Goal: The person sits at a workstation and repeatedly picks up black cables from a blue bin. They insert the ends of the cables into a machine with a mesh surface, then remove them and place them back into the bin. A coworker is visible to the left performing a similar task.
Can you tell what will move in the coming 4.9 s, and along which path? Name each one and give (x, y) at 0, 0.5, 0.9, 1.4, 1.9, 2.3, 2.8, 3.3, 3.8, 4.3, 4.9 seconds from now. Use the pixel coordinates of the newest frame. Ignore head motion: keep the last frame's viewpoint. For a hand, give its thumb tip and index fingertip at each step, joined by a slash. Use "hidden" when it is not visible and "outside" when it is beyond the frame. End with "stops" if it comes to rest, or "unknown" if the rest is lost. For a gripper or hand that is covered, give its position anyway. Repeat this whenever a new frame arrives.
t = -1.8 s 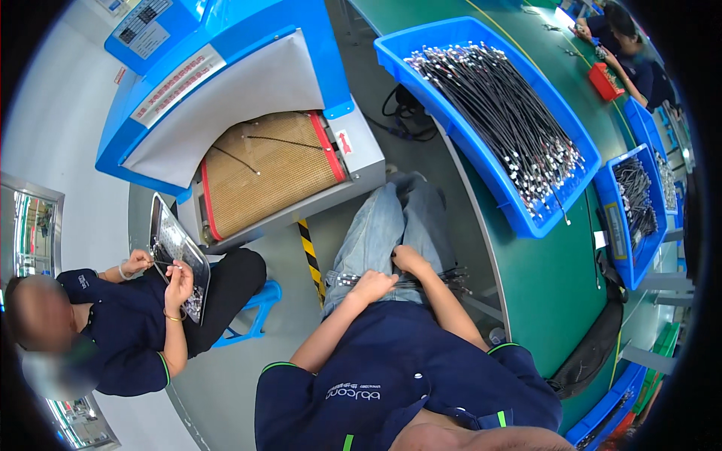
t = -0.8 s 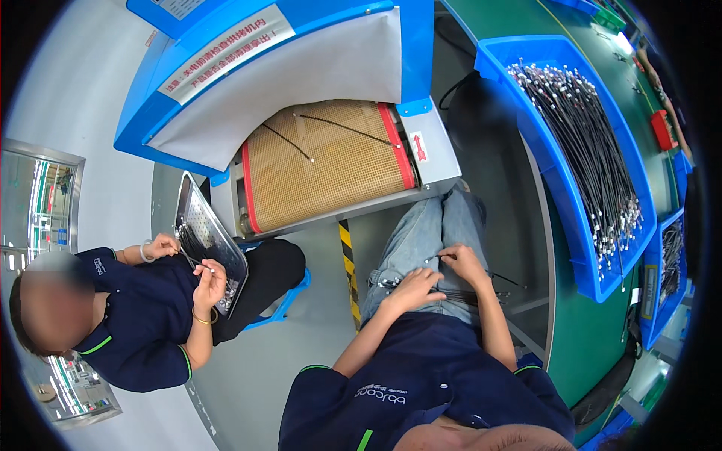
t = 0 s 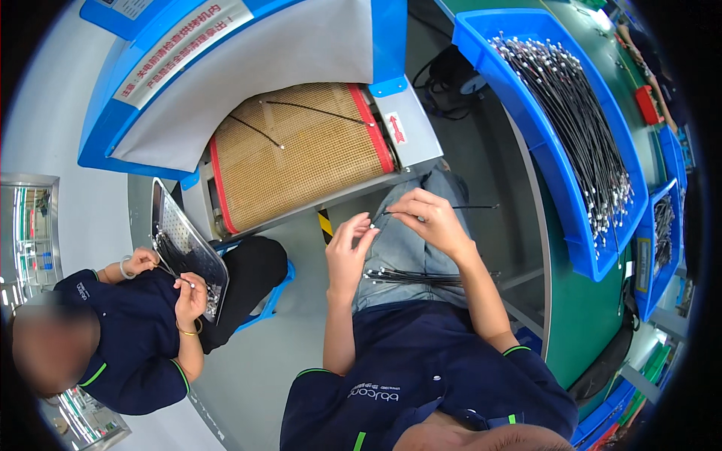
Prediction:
black cable with white connectors: (431, 206) (447, 226) (443, 232) (443, 233) (439, 233) (432, 230) (419, 223) (390, 221) (384, 223) (384, 224) (376, 225)
left hand: (378, 232)/(362, 209) (388, 249)/(386, 241) (395, 247)/(393, 238) (390, 248)/(391, 242) (384, 246)/(384, 241) (370, 238)/(367, 233) (375, 231)/(366, 215) (353, 225)/(356, 218) (344, 229)/(347, 222) stops
right hand: (397, 216)/(392, 208) (410, 244)/(406, 238) (411, 243)/(410, 237) (411, 244)/(410, 238) (415, 241)/(412, 234) (432, 232)/(431, 225) (419, 228)/(421, 221) (442, 227)/(446, 221) (450, 226)/(452, 221) (452, 231)/(455, 227) (443, 226)/(449, 221)

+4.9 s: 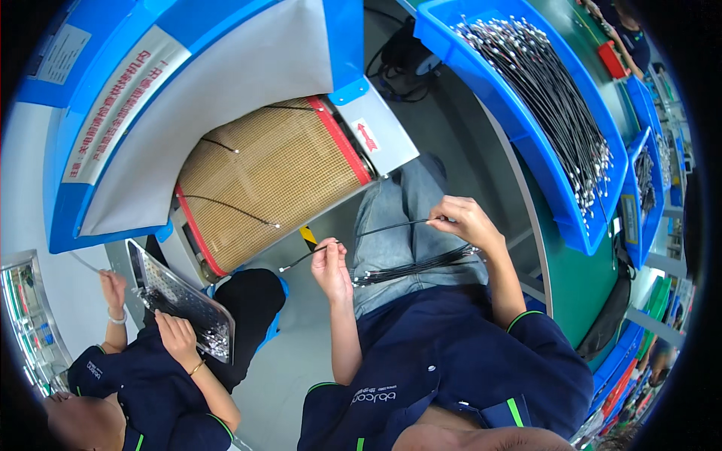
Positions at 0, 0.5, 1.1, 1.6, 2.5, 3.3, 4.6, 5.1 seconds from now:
black cable with white connectors: (361, 235) (359, 240) (359, 240) (314, 212) (285, 162) (277, 141) stops
black cable with white connectors: hidden hidden hidden hidden hidden (418, 257) (444, 238) (441, 243)
left hand: (328, 244)/(330, 238) (328, 250)/(329, 244) (353, 239)/(354, 231) (380, 248)/(379, 240) (382, 267)/(379, 257) (366, 271)/(364, 260) (393, 260)/(390, 254) (394, 260)/(393, 257)
right hand: (430, 225)/(434, 219) (432, 232)/(437, 214) (404, 237)/(409, 227) (369, 208)/(376, 201) (342, 182)/(346, 177) (416, 260)/(415, 255) (407, 258)/(405, 252) (407, 259)/(405, 252)

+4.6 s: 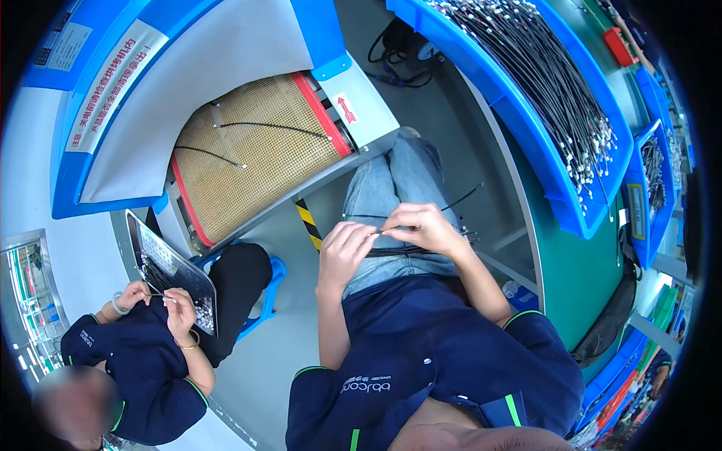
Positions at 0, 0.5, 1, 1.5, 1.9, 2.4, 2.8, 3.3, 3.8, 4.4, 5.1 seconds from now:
black cable with white connectors: (429, 216) (426, 222) (421, 230) (430, 244) (443, 238) (441, 236) (441, 234) (439, 232) (422, 206) (414, 201) (392, 189)
black cable with white connectors: (381, 216) (381, 216) (406, 197) (403, 235) hidden hidden hidden hidden hidden hidden hidden
left hand: (375, 236)/(371, 230) (376, 237)/(374, 233) (381, 252)/(378, 250) (380, 260)/(378, 257) (397, 260)/(395, 256) (406, 260)/(403, 259) (397, 262)/(394, 259) (394, 250)/(392, 246) (364, 225)/(362, 220) (351, 223)/(349, 218) (326, 212)/(319, 203)
right hand: (388, 235)/(386, 228) (389, 237)/(387, 229) (398, 200)/(393, 190) (403, 235)/(397, 230) (404, 211)/(401, 209) (415, 242)/(413, 239) (428, 241)/(427, 239) (392, 219)/(396, 218) (382, 221)/(378, 214) (391, 215)/(383, 206) (401, 193)/(399, 185)

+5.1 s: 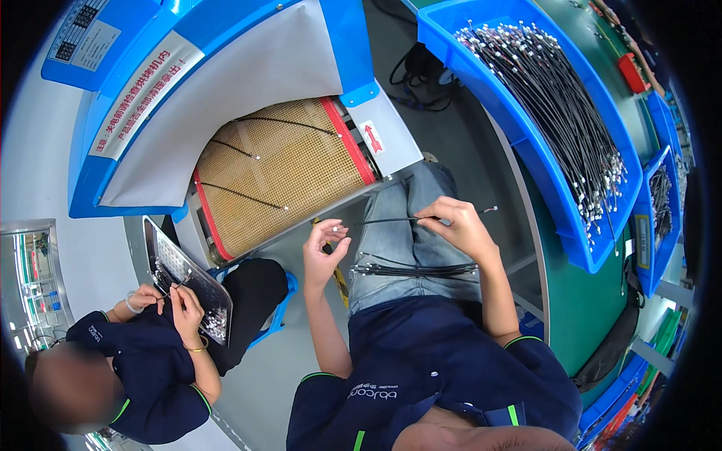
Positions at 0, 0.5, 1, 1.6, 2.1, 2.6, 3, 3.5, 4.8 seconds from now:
black cable with white connectors: (413, 218) (388, 222) (375, 218) (373, 219) (370, 224) (364, 234) (338, 231) (269, 167) (303, 144)
left hand: (347, 236)/(341, 227) (360, 227)/(362, 221) (330, 232)/(332, 226) (330, 234)/(333, 229) (329, 235)/(332, 229) (333, 231)/(335, 225) (338, 226)/(336, 218) (404, 268)/(403, 256) (370, 259)/(369, 247)
right hand: (422, 223)/(420, 215) (405, 225)/(407, 218) (427, 220)/(428, 213) (426, 220)/(430, 215) (429, 224)/(432, 219) (418, 221)/(424, 210) (396, 222)/(400, 213) (336, 171)/(341, 168) (421, 264)/(424, 259)

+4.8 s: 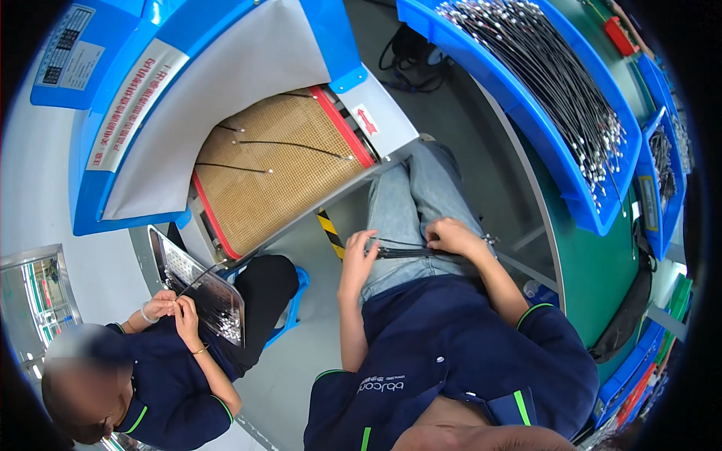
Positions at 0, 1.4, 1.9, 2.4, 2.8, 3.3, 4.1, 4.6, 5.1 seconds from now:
black cable with white connectors: (429, 246) (433, 206) (432, 204) (435, 205) (434, 205) (432, 206) (430, 208) (425, 208) (406, 211)
left hand: (377, 243)/(375, 232) (384, 230)/(377, 227) (379, 230)/(372, 228) (381, 233)/(376, 227) (376, 234)/(374, 227) (375, 232)/(373, 227) (377, 234)/(376, 229) (372, 238)/(371, 234) (345, 242)/(344, 238)
right hand: (429, 245)/(432, 239) (407, 225)/(404, 216) (409, 221)/(406, 214) (411, 222)/(406, 214) (411, 221)/(406, 213) (410, 222)/(406, 215) (410, 222)/(408, 216) (413, 221)/(408, 213) (419, 210)/(420, 204)

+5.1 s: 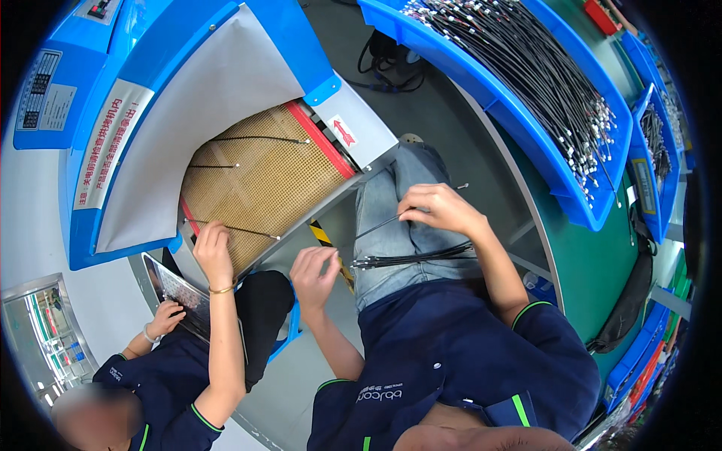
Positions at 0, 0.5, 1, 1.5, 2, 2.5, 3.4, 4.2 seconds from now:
black cable with white connectors: (394, 218) (370, 221) (370, 224) (364, 234) (291, 187) (274, 166) (282, 154) (282, 154)
left hand: (334, 253)/(332, 249) (301, 263)/(299, 259) (294, 265)/(290, 262) (288, 257)/(285, 255) (241, 190)/(239, 188) (232, 179)/(229, 174) (348, 251)/(348, 241) (372, 241)/(369, 233)
right hand: (407, 216)/(407, 210) (432, 194)/(434, 187) (435, 207)/(436, 201) (438, 221)/(438, 215) (372, 187)/(373, 181) (346, 170)/(342, 159) (421, 257)/(423, 250) (415, 227)/(410, 220)

